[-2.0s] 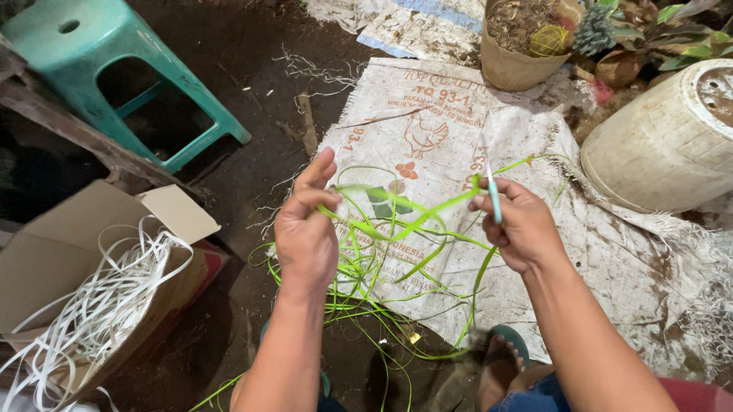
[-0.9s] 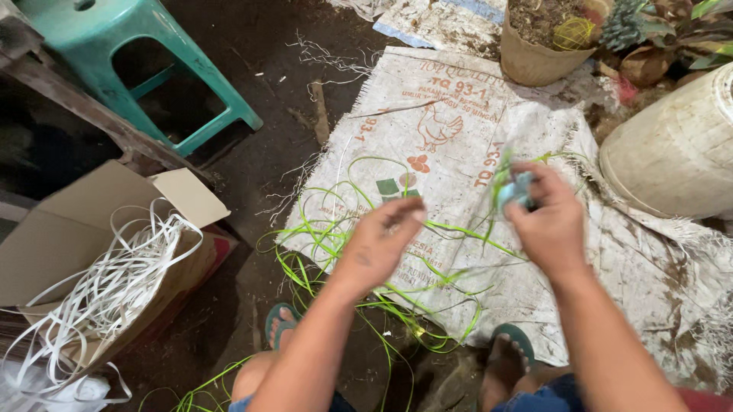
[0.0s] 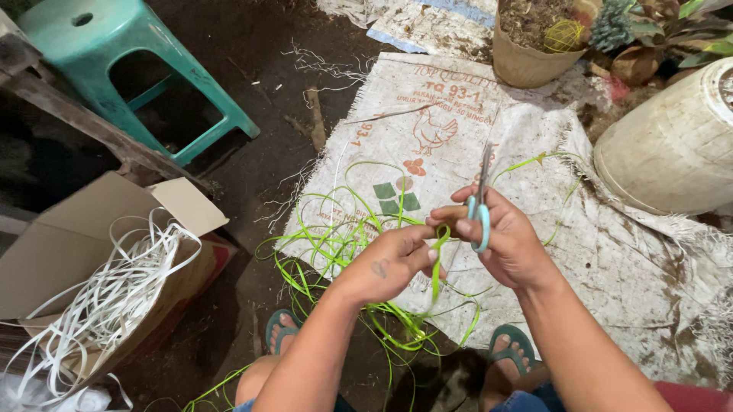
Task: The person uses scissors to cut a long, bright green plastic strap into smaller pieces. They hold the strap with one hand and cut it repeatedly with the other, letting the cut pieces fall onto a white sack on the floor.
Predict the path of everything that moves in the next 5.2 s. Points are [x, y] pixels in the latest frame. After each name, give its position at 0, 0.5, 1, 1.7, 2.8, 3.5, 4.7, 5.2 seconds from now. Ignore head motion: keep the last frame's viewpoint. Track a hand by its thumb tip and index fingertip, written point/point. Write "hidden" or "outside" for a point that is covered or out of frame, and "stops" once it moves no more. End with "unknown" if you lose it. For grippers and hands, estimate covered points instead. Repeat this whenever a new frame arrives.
scissors with light blue handles: [479, 206] [473, 236] [482, 216] [434, 243] [471, 213] [435, 262] [420, 270] [420, 268]
long bright green plastic strap: [441, 235] [447, 250] [424, 206] [409, 241] [408, 228] [358, 221] [381, 216] [394, 222]
left hand: [438, 251]/[445, 248] [440, 254]/[446, 240] [382, 191]/[385, 183] [393, 201]/[393, 192] [403, 211]/[409, 208] [296, 171]/[308, 168] [375, 198]/[385, 199] [386, 207]/[396, 213]
right hand: [463, 226]/[457, 199] [460, 256]/[458, 226] [468, 229]/[462, 213] [426, 266]/[419, 240] [461, 223]/[458, 201] [424, 280]/[422, 253] [422, 280]/[403, 274] [419, 278]/[402, 268]

